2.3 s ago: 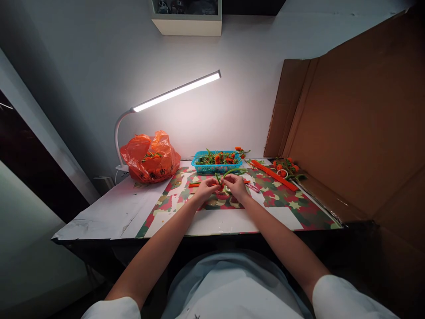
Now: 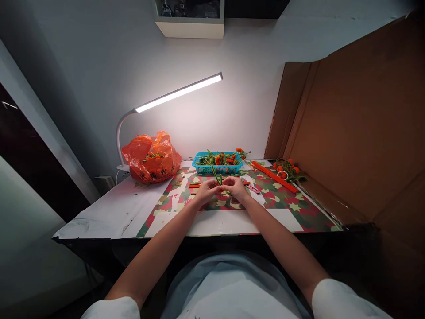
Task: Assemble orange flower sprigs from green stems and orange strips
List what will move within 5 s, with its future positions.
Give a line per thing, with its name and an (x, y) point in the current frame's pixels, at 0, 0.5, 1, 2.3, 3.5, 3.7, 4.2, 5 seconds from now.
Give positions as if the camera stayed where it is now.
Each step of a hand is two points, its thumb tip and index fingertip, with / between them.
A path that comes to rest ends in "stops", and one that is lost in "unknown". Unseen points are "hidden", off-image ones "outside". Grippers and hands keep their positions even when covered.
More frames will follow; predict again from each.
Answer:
orange flower sprig with green stem: (219, 181) (218, 181) (218, 181) (216, 177) stops
left hand: (224, 186)/(221, 188) (219, 179)/(218, 185) (222, 179)/(220, 184) (219, 178)/(217, 180) (217, 177)/(215, 179) (217, 177)/(216, 179) (214, 176)/(212, 178) (216, 178)/(212, 183)
right hand: (219, 186)/(223, 183) (222, 184)/(221, 184) (226, 185)/(223, 186) (219, 180)/(220, 180) (220, 180)/(219, 184) (218, 178)/(218, 182) (216, 177)/(216, 181) (217, 182)/(216, 186)

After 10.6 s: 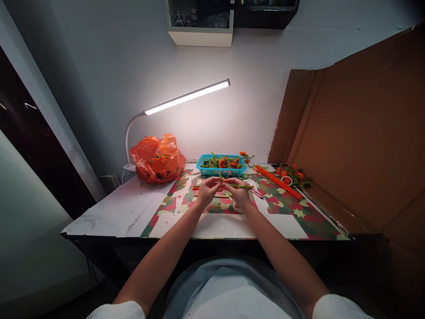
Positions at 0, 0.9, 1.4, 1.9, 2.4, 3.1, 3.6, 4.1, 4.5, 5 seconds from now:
left hand: (224, 183)/(223, 181) (222, 181)/(222, 180) (228, 189)/(228, 189) (224, 183)/(224, 188) (223, 183)/(222, 185) (223, 182)/(222, 180) (222, 182)/(219, 183) (218, 179)/(218, 182) (219, 180)/(216, 186) (223, 184)/(220, 190)
right hand: (222, 183)/(224, 184) (222, 182)/(221, 187) (221, 189)/(226, 193) (220, 189)/(225, 192) (220, 186)/(222, 190) (224, 182)/(223, 186) stops

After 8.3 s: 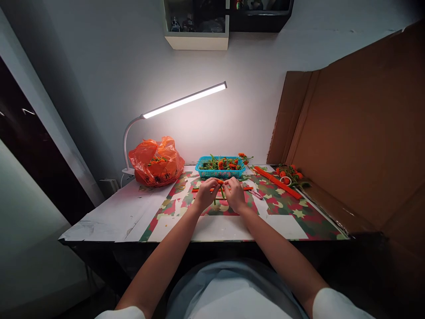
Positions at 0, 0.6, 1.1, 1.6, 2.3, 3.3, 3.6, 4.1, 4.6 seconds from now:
right hand: (224, 184)/(223, 187) (224, 183)/(224, 187) (224, 185)/(223, 187) (224, 183)/(221, 184) (224, 185)/(222, 188) (217, 190)/(219, 196) (218, 191)/(222, 197) stops

